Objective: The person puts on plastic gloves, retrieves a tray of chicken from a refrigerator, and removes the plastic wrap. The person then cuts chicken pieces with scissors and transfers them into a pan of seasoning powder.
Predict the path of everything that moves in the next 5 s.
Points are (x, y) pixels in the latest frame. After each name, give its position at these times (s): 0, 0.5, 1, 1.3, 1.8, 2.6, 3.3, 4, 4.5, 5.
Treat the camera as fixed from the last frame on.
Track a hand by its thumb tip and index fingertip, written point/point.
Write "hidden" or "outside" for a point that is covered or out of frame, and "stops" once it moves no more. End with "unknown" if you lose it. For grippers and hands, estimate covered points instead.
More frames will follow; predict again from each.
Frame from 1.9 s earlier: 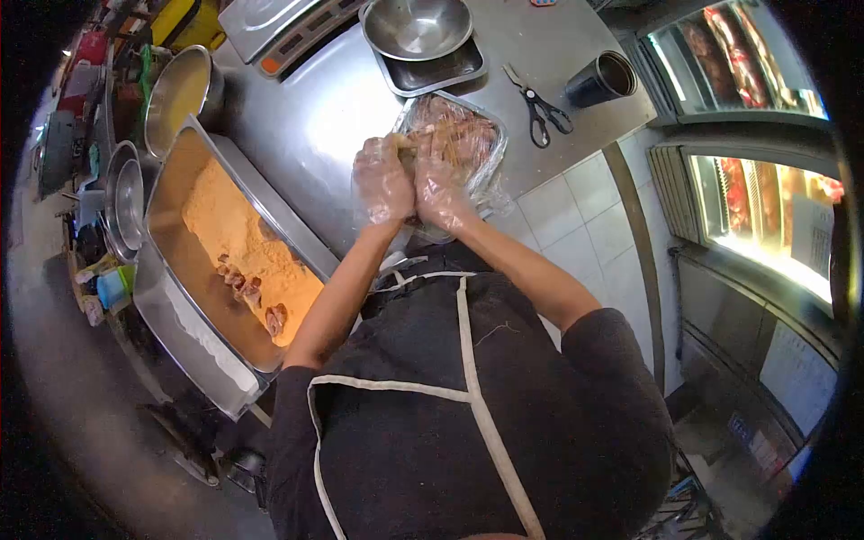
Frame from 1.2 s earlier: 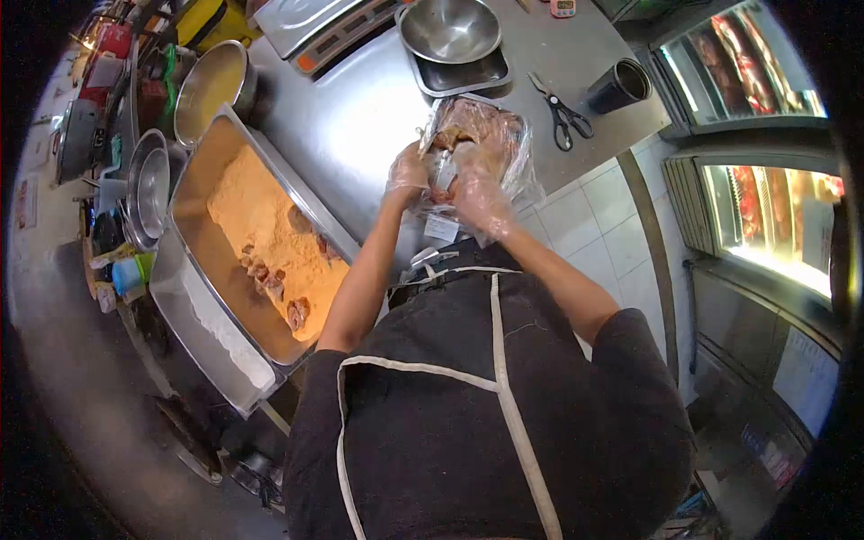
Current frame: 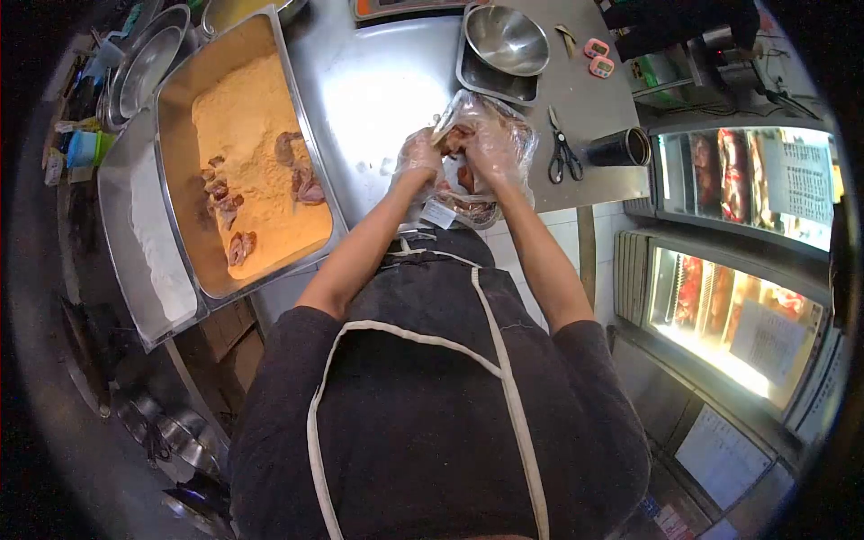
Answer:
raw chicken wing piece: (445, 135) (461, 149) (449, 152) (462, 155) (466, 156) (441, 212) (457, 193) (466, 221) (443, 205) (432, 134)
left hand: (435, 145)/(430, 130) (464, 153)/(459, 137) (447, 161)/(438, 147) (464, 164)/(460, 151) (461, 163)/(452, 157) (444, 203)/(436, 192) (455, 183)/(456, 185) (490, 201)/(474, 215) (451, 200)/(444, 201) (427, 110)/(425, 118)
right hand: (468, 133)/(471, 122) (479, 168)/(471, 161) (474, 163)/(463, 157) (468, 160)/(462, 151) (472, 167)/(468, 149) (450, 212)/(442, 194) (467, 195)/(466, 164) (493, 219)/(479, 206) (469, 221)/(461, 188) (561, 162)/(578, 152)

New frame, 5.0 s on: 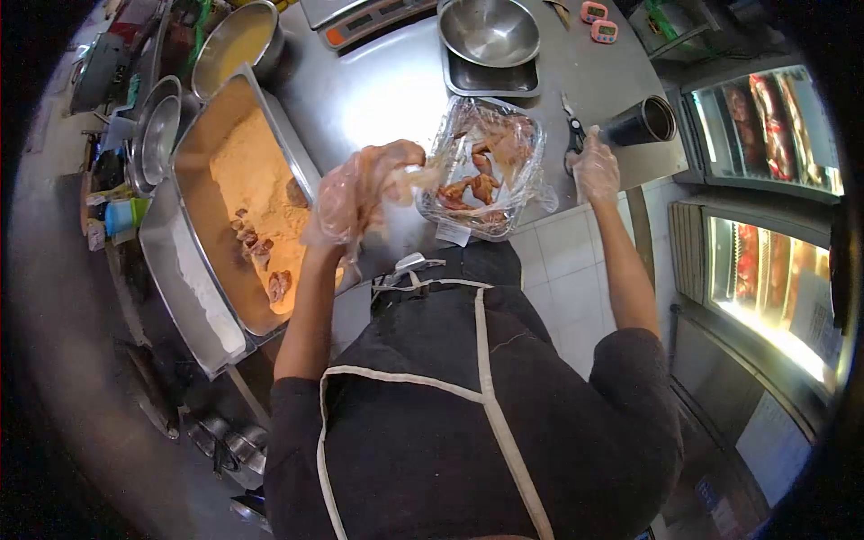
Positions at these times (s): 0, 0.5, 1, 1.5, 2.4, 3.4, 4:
black-handled kitchen scissors: (575, 131) (574, 174) (485, 190) (477, 165) (476, 196) (476, 191) (575, 188)
raw chicken wing piece: (394, 175) (420, 142) (472, 129) (460, 132) (458, 166) (441, 162) (439, 143)
left hand: (374, 158)/(390, 156) (421, 134)/(416, 98) (482, 135)/(476, 91) (460, 127)/(431, 86) (463, 169)/(457, 163) (444, 177)/(440, 170) (430, 162)/(436, 132)
right hand: (575, 152)/(594, 137) (588, 184)/(563, 178) (499, 186)/(464, 199) (493, 174)/(461, 173) (505, 184)/(467, 198) (505, 197)/(482, 212) (573, 185)/(577, 191)

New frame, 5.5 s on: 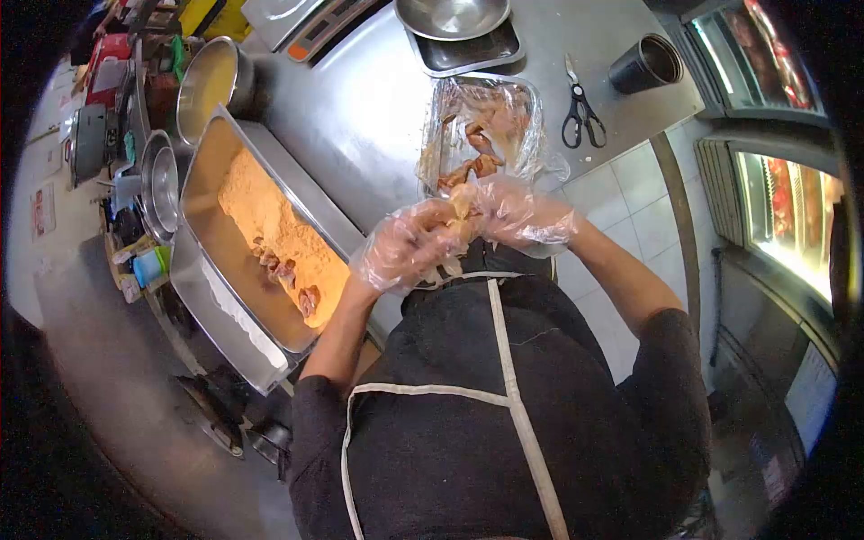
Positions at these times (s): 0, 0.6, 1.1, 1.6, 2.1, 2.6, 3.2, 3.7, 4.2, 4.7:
plastic-wrapped metal tray of chicken: (482, 138) (478, 151) (483, 145) (463, 161) (411, 198) (411, 194) (462, 158) (478, 146) (469, 158) (464, 161)
raw chicken wing piece: (456, 216) (285, 246) (287, 354) (281, 321) (341, 243) hidden hidden (420, 149) (420, 158) (417, 160)
left hand: (450, 238)/(454, 218) (278, 248)/(257, 225) (258, 355)/(258, 341) (269, 329)/(264, 317) (300, 245)/(324, 197) (286, 284)/(272, 277) (256, 270)/(231, 246) (445, 166)/(416, 136) (443, 184)/(417, 154) (439, 182)/(415, 157)
right hand: (478, 222)/(471, 213) (460, 161)/(466, 142) (465, 146)/(471, 141) (448, 146)/(451, 132) (401, 239)/(409, 163) (391, 201)/(388, 152) (495, 161)/(500, 138) (458, 131)/(478, 113) (471, 153)/(473, 127) (487, 173)/(483, 137)

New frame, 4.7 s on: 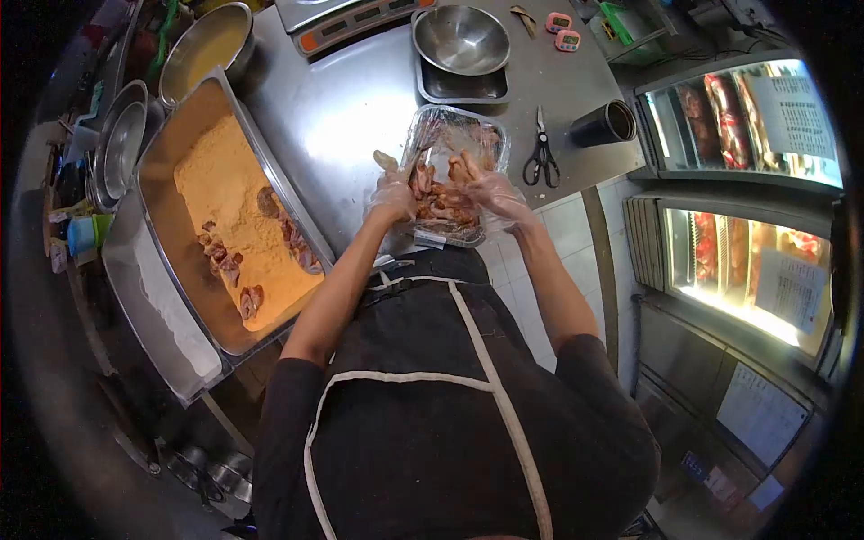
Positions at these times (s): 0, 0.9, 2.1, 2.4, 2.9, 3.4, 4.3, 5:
raw chicken wing piece: (391, 173) (388, 154) (377, 166) (422, 174) (441, 173) (452, 179) (427, 185) (392, 198)
left hand: (408, 197)/(389, 171) (395, 174)/(393, 154) (385, 192)/(380, 162) (433, 188)/(422, 154) (457, 184)/(456, 155) (451, 180)/(451, 173) (433, 198)/(426, 195) (382, 171)/(383, 174)
right hand: (467, 190)/(465, 160) (467, 189)/(476, 169) (437, 173)/(432, 168) (473, 174)/(467, 173) (447, 191)/(453, 164) (476, 180)/(468, 168) (431, 216)/(434, 207) (411, 222)/(412, 224)

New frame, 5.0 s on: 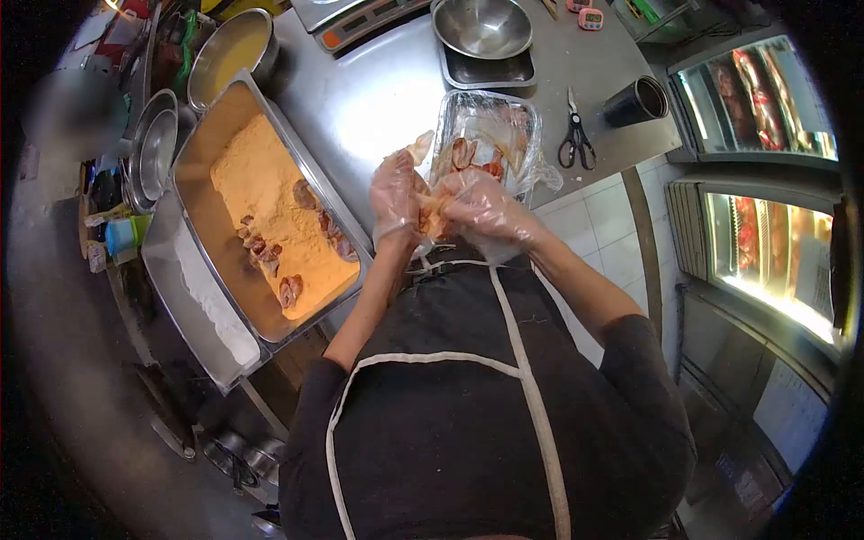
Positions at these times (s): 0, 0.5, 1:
raw chicken wing piece: (421, 182) (443, 183) (455, 185)
left hand: (410, 156)/(413, 160) (446, 176)/(439, 167) (433, 242)/(429, 218)
right hand: (439, 204)/(442, 207) (441, 209)/(455, 210) (447, 185)/(448, 184)

